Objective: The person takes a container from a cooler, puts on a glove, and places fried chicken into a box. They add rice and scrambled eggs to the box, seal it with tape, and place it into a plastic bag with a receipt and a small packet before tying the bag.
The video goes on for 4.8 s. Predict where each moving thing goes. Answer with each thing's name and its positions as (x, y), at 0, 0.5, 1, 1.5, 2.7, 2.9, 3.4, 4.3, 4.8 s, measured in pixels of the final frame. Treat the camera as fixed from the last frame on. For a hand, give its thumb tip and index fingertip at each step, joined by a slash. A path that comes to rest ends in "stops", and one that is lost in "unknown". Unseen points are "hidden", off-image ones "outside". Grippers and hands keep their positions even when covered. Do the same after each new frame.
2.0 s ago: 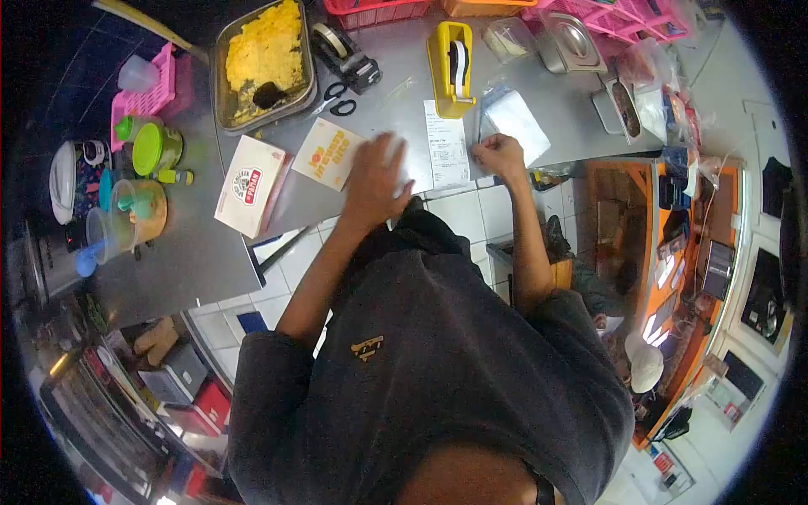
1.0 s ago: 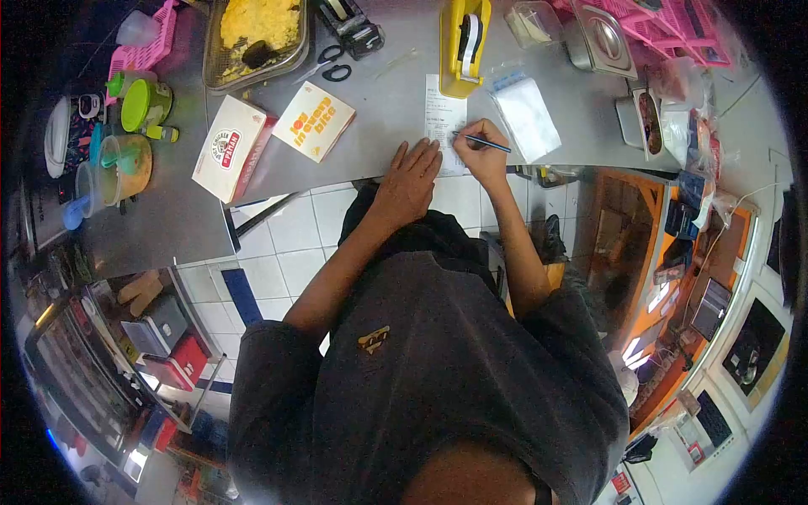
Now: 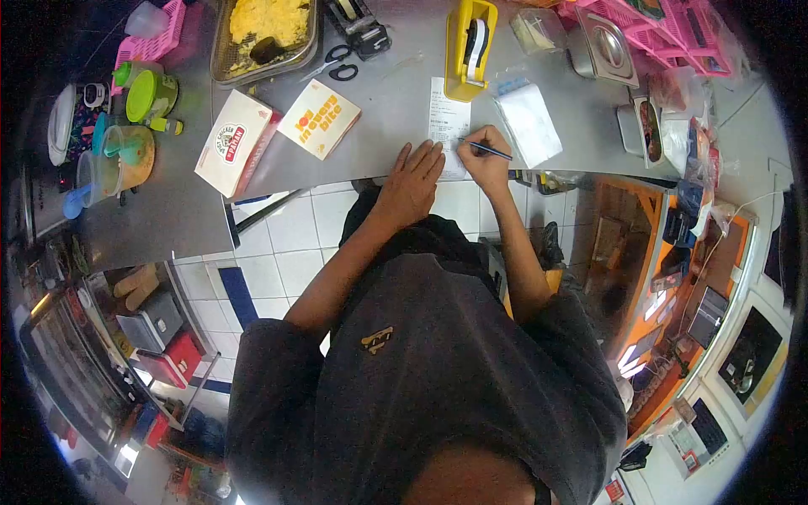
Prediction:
blue pen: (487, 149) (487, 153) (496, 146) (471, 106) stops
clear plastic carrier bag: hidden hidden hidden hidden (673, 134) (676, 137) (696, 144) (773, 208) (668, 325)
right hand: (461, 141)/(470, 141) (461, 145)/(469, 144) (467, 140)/(472, 141) (552, 128)/(556, 122) (680, 136)/(681, 140) (687, 139)/(684, 140) (719, 154)/(715, 153) unknown

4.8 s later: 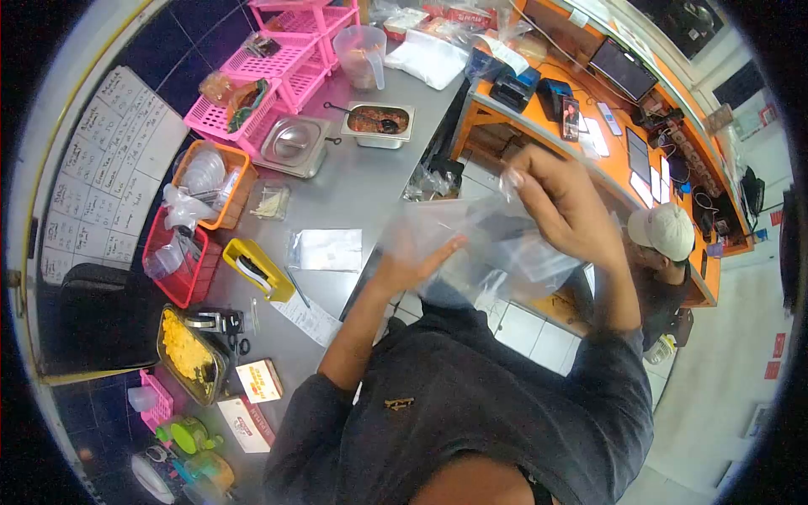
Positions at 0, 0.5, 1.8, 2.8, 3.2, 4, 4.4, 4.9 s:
clear plastic carrier bag: (473, 250) (457, 352) (518, 409) (511, 349) (502, 343) (493, 352) (483, 357) (506, 346)
left hand: (458, 241)/(445, 200) (479, 325)/(463, 346) (539, 394)/(527, 395) (480, 354)/(476, 362) (466, 340)/(464, 336) (464, 346)/(466, 336) (437, 345)/(437, 341) (462, 338)/(457, 339)
right hand: (515, 178)/(519, 182) (499, 329)/(486, 324) (567, 385)/(553, 387) (540, 333)/(549, 339) (541, 333)/(547, 340) (513, 343)/(520, 335) (520, 330)/(526, 331) (551, 320)/(559, 316)

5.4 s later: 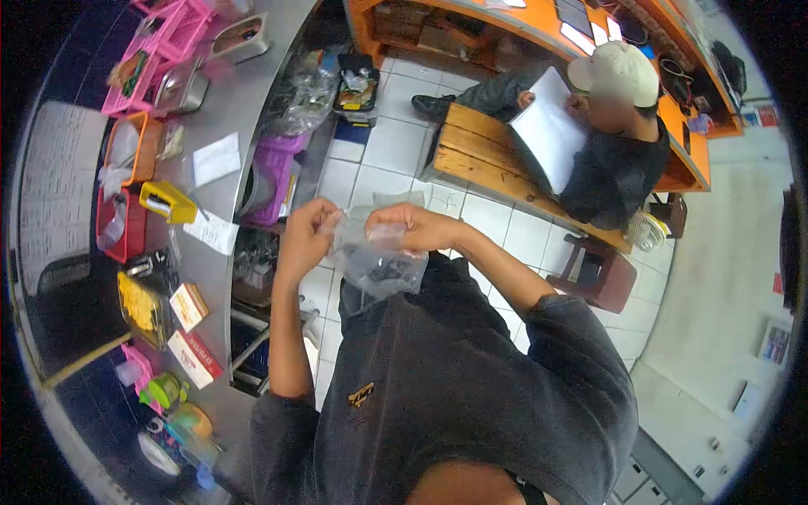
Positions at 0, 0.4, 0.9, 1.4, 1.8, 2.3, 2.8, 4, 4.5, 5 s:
clear plastic carrier bag: (376, 252) (379, 232) (325, 259) (266, 316) (245, 332) (209, 344) (200, 394) (158, 353) (159, 346) (159, 354)
red and white chicken box: (194, 357) (194, 357) (194, 357) (192, 355) (202, 384) (238, 336) (191, 364) (207, 298) (203, 300) (184, 290)
left hand: (336, 211)/(333, 215) (313, 209)/(309, 214) (276, 271)/(270, 269) (195, 353)/(162, 348) (199, 385)/(164, 364) (219, 339)/(213, 330) (170, 371)/(177, 370) (204, 304)/(195, 288) (203, 330)/(186, 300) (157, 324)/(161, 331)
right hand: (382, 244)/(374, 235) (436, 192)/(442, 189) (355, 206)/(347, 190) (273, 273)/(275, 263) (239, 290)/(239, 278) (236, 343)/(225, 332) (258, 418)/(265, 413) (143, 319)/(145, 317) (149, 314)/(145, 301) (162, 331)/(159, 330)

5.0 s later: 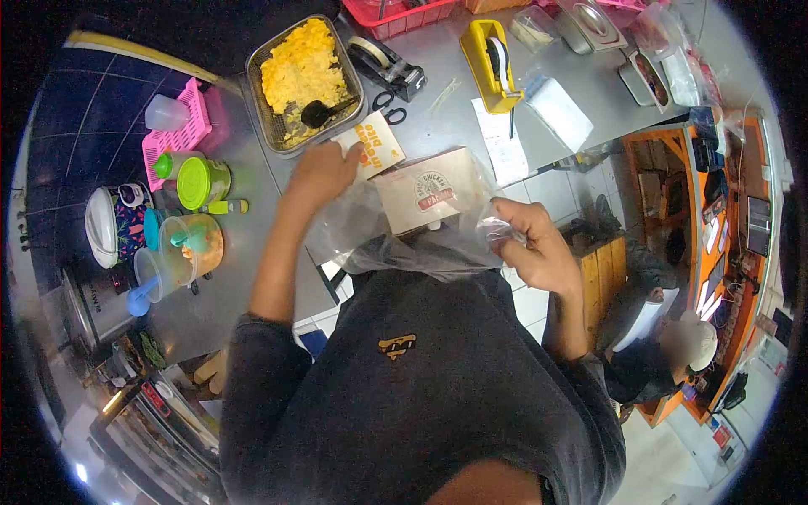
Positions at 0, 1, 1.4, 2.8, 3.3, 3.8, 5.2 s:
clear plastic carrier bag: (410, 227) (457, 225) (462, 219) (425, 130) (408, 84) (411, 72) (387, 28)
small white box with orange lettering: (370, 145) (446, 228) (452, 203) (424, 143) stops
left hand: (366, 148)/(337, 149) (424, 250)/(449, 180) (449, 215)/(448, 157) (345, 167)/(374, 138) (341, 107)/(366, 80) (357, 86)/(378, 70) outside
right hand: (503, 241)/(497, 233) (523, 192)/(507, 171) (520, 178)/(508, 156) (506, 13)/(501, 6) outside outside outside

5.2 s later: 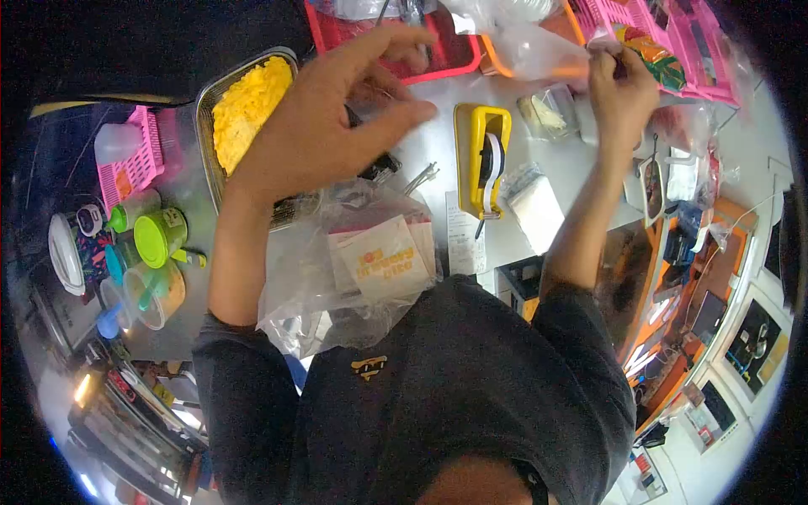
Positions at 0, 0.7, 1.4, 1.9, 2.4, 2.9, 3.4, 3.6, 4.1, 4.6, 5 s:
clear plastic carrier bag: (347, 268) (355, 343) (367, 371) (440, 371) (457, 415) (453, 459) (430, 455) (420, 431) (384, 404) (383, 412) (387, 403)
small white box with orange lettering: (384, 261) (384, 261) hidden hidden hidden hidden hidden hidden (361, 382) (363, 323) (377, 311)
thin clear plastic glove: (543, 53) (246, 283) (331, 335) hidden hidden hidden hidden hidden hidden hidden hidden
left hand: (421, 128)/(437, 50) (319, 276)/(323, 263) (328, 340)/(337, 342) (422, 335)/(424, 327) (455, 361)/(454, 343) (476, 396)/(476, 382) (459, 383)/(461, 367) (444, 367)/(446, 347) (333, 393)/(333, 346) (361, 326)/(354, 272) (371, 307)/(369, 246)
right hand: (595, 47)/(588, 47) (400, 327)/(425, 290) (406, 359)/(407, 348) (407, 436)/(412, 424) (463, 486)/(465, 477) (494, 502)/(494, 496) outside/(467, 501) (437, 496)/(438, 489) (448, 411)/(450, 399) (455, 405)/(453, 395) (459, 398)/(456, 389)

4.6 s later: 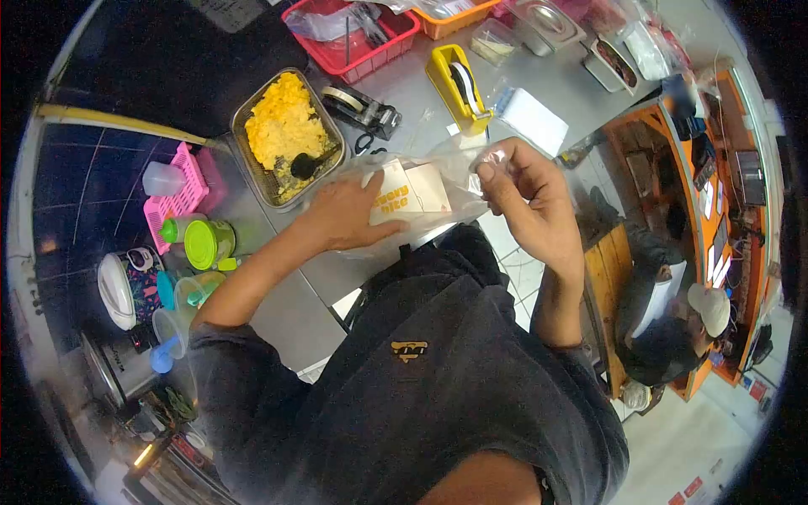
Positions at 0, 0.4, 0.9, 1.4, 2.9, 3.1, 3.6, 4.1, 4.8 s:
clear plastic carrier bag: (410, 199) (413, 191) (399, 193) (423, 194) (417, 189) (424, 190) (472, 194) (508, 197) (547, 204)
red and white chicken box: (427, 192) (427, 192) (427, 192) hidden (401, 195) (408, 212) (429, 197) (477, 206) (508, 219)
small white box with orange lettering: (391, 196) (405, 193) (413, 190) (413, 190) hidden (410, 216) (472, 184) (518, 177) (540, 201)
left hand: (396, 218)/(378, 173) (407, 216)/(387, 159) (345, 259)/(345, 214) (389, 197)/(414, 162) (394, 210)/(390, 185) (378, 197)/(378, 181) (424, 198)/(436, 166) (441, 173)/(500, 161) (428, 134)/(420, 122)
right hand: (483, 167)/(480, 171) (488, 171)/(484, 171) (484, 157)/(476, 148) (411, 225)/(446, 145) (397, 194)/(393, 173) (407, 183)/(401, 168) (515, 139)/(500, 137) (626, 81)/(618, 136) (554, 198)/(561, 172)

